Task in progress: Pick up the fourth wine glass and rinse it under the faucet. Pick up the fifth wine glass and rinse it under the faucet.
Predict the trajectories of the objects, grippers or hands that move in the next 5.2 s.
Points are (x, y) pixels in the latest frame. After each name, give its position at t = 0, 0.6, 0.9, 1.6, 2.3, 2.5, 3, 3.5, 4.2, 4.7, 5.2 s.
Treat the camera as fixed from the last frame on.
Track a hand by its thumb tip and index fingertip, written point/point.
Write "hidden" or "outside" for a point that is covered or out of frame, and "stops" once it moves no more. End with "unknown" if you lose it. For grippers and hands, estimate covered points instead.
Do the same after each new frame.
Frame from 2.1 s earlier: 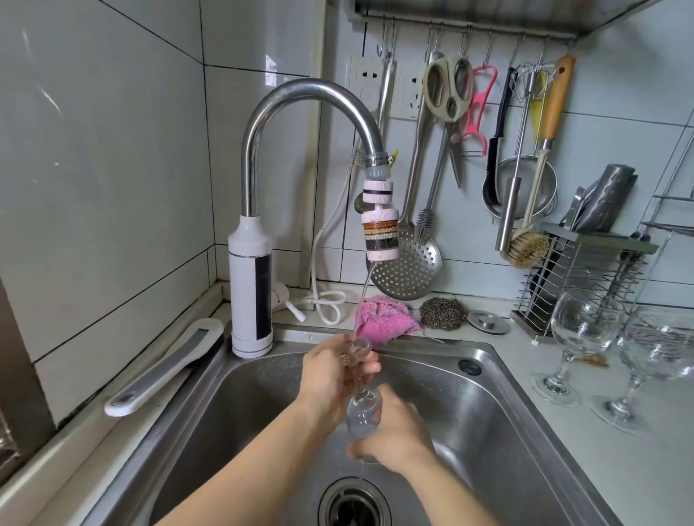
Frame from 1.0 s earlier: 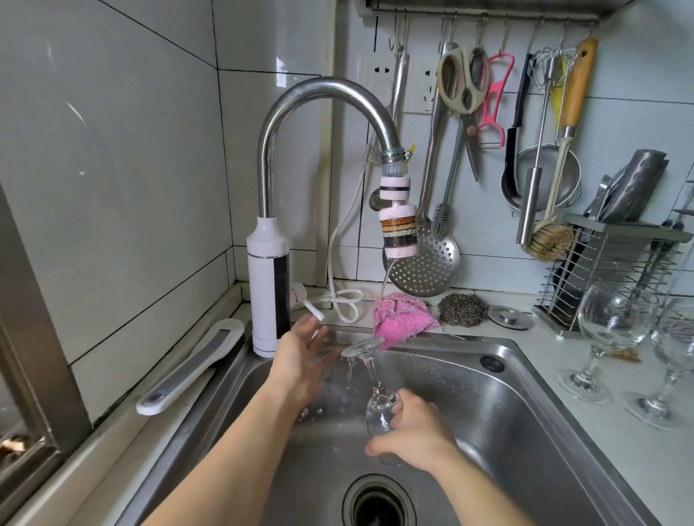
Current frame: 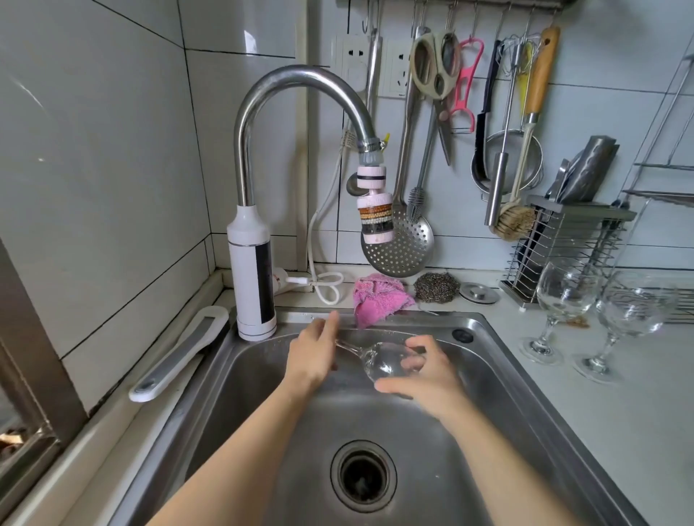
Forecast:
clear wine glass: (374, 359) (485, 343) (641, 348) (678, 433) (685, 432) (687, 427) stops
clear wine glass: (622, 320) (622, 320) (622, 320) (622, 320) (622, 320) (622, 320) (622, 320) (623, 320) (669, 297) (693, 190) (418, 323)
left hand: (332, 313)/(338, 332) (438, 377)/(456, 386) (582, 411)/(582, 390) (662, 487)/(667, 500) (672, 477)/(669, 497) (671, 480)/(667, 488) (505, 420)/(513, 415) (494, 425)/(494, 430) (493, 424)/(494, 422) (487, 412)/(489, 411) (371, 334)/(389, 363)
right hand: (373, 389)/(401, 346) (492, 351)/(525, 290) (663, 353)/outside outside outside outside outside (612, 303)/(644, 257) (654, 281)/(688, 241) (669, 171)/(691, 97) (426, 319)/(465, 280)

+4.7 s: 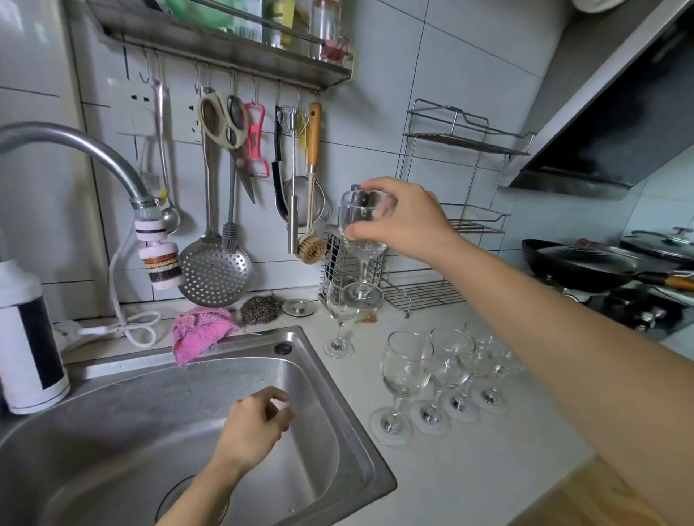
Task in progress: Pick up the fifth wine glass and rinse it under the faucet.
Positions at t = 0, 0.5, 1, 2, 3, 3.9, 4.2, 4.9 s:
clear wine glass: (365, 239) (217, 352) (189, 390) (186, 403) (183, 402) (185, 383) (185, 374) (205, 369)
white faucet lever: (95, 330) (95, 330) (95, 330) (86, 339) (92, 345) stops
left hand: (288, 410)/(289, 409) (175, 372)/(195, 394) (145, 430)/(140, 442) (104, 344)/(108, 340) (119, 360)/(120, 361) (188, 389)/(190, 391) (182, 376)/(180, 383) (198, 384)/(194, 388)
right hand: (342, 231)/(357, 183) (204, 353)/(244, 312) (160, 401)/(199, 352) (151, 415)/(196, 374) (149, 415)/(195, 371) (180, 413)/(205, 365) (195, 392)/(205, 366) (222, 374)/(224, 370)

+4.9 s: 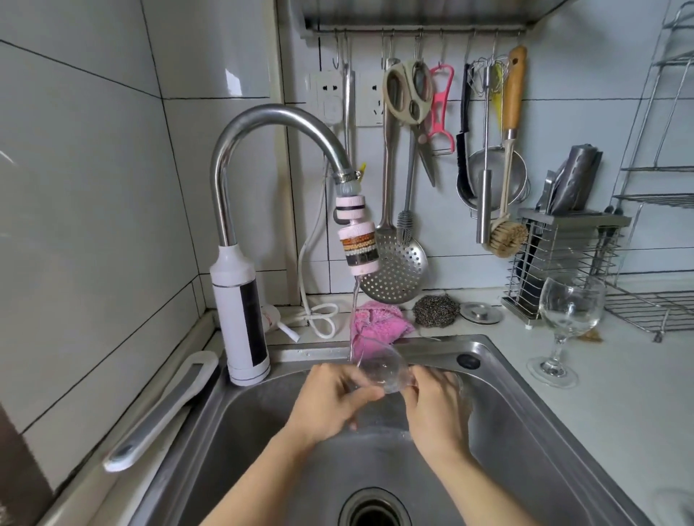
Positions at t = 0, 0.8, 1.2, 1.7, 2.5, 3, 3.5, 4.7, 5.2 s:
clear wine glass: (387, 372) (384, 373) (381, 372) (381, 378) (375, 379) (380, 383) stops
left hand: (385, 389)/(381, 393) (394, 392)/(398, 379) (389, 393)/(386, 384) (390, 398)/(390, 389) (379, 396)/(371, 393) (387, 400)/(385, 391) (383, 403)/(385, 398) (386, 390)/(384, 393) (381, 391)/(384, 400)
right hand: (405, 382)/(407, 377) (406, 402)/(409, 396) (402, 403)/(409, 395) (394, 390)/(409, 384) (391, 389)/(403, 395) (391, 390)/(403, 391) (388, 391)/(400, 393) (392, 394)/(411, 400) (387, 395)/(398, 389)

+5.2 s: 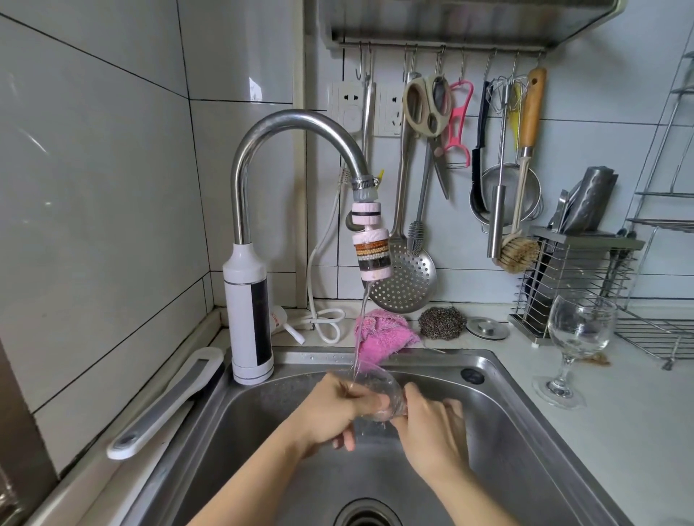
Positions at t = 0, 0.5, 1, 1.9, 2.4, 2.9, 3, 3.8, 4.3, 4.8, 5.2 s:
left hand: (384, 399)/(386, 408) (386, 411)/(390, 415) (381, 409)/(377, 407) (374, 412)/(378, 413) (375, 407)/(383, 394) (344, 367)/(344, 380) (349, 390)/(358, 404) (353, 395)/(376, 413) (354, 399)/(370, 400) (349, 407)/(371, 416) (352, 403)/(372, 405)
right hand: (389, 404)/(400, 398) (390, 416)/(400, 418) (385, 405)/(405, 409) (381, 418)/(398, 407) (384, 418)/(391, 410) (389, 417)/(403, 406) (390, 414)/(404, 401) (375, 432)/(394, 409) (378, 429)/(398, 408) (382, 428)/(400, 413) (382, 422)/(390, 402)

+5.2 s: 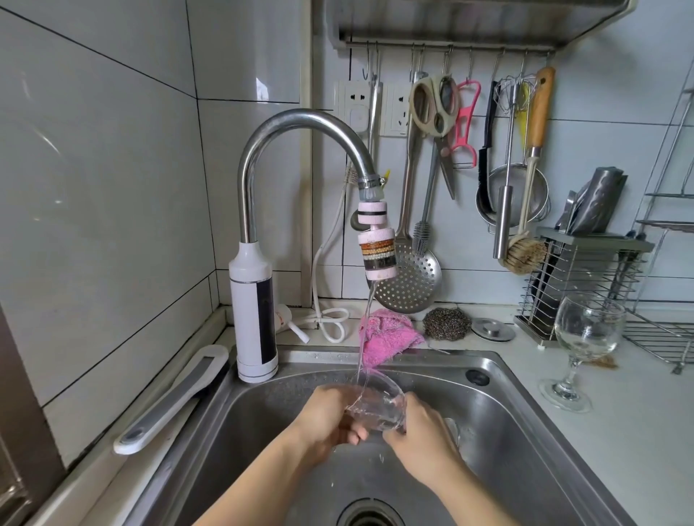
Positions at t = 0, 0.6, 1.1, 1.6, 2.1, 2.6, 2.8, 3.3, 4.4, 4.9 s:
clear wine glass: (381, 405) (383, 404) (384, 401) (387, 399) (385, 402) (373, 409) (365, 400) (382, 394) (367, 394) (370, 391)
left hand: (356, 403)/(376, 405) (357, 401)/(378, 410) (356, 409)/(380, 403) (364, 405)/(381, 402) (364, 396)/(381, 399) (384, 381)/(363, 390) (378, 369)/(342, 364) (372, 340)/(368, 347) (404, 380)/(359, 349) (407, 380)/(362, 347)
right hand: (386, 422)/(395, 402) (385, 427)/(397, 404) (386, 424)/(399, 403) (396, 418)/(403, 395) (385, 426)/(401, 405) (362, 437)/(384, 430) (373, 432)/(385, 459) (384, 428)/(370, 440) (373, 434)/(361, 447) (372, 429)/(361, 445)

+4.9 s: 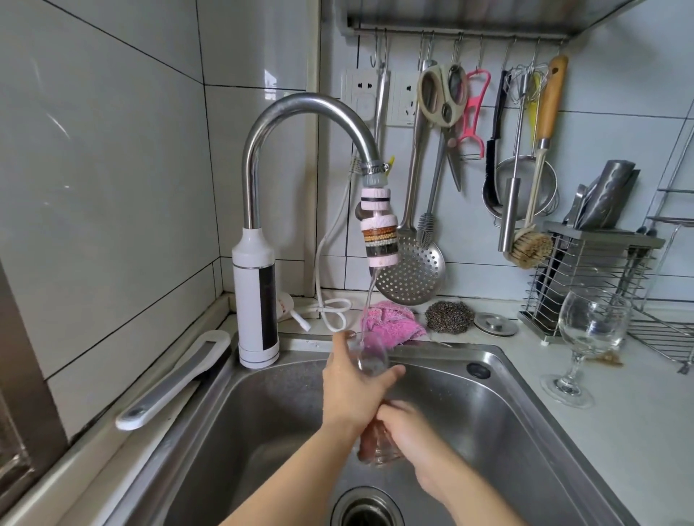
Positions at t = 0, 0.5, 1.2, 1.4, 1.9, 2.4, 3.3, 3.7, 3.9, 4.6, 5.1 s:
clear wine glass: (370, 380) (367, 378) (370, 380) (366, 381) (366, 373) (367, 370) (375, 376) (366, 382) (364, 384) (365, 365) (362, 386)
left hand: (406, 370)/(362, 336) (387, 343)/(359, 339) (392, 344)/(362, 334) (347, 336)/(351, 350) (391, 349)/(359, 335) (393, 348)/(362, 331) (401, 355)/(370, 330) (384, 341)/(354, 332) (352, 333)/(350, 343) (394, 348)/(373, 353) (393, 407)/(407, 364)
right hand: (370, 417)/(359, 432) (373, 391)/(362, 422) (373, 388)/(362, 417) (368, 386)/(356, 419) (376, 385)/(362, 416) (367, 391)/(360, 416) (365, 411)/(359, 416) (357, 419)/(357, 428) (367, 423)/(359, 435) (363, 410)/(358, 416) (409, 356)/(404, 389)

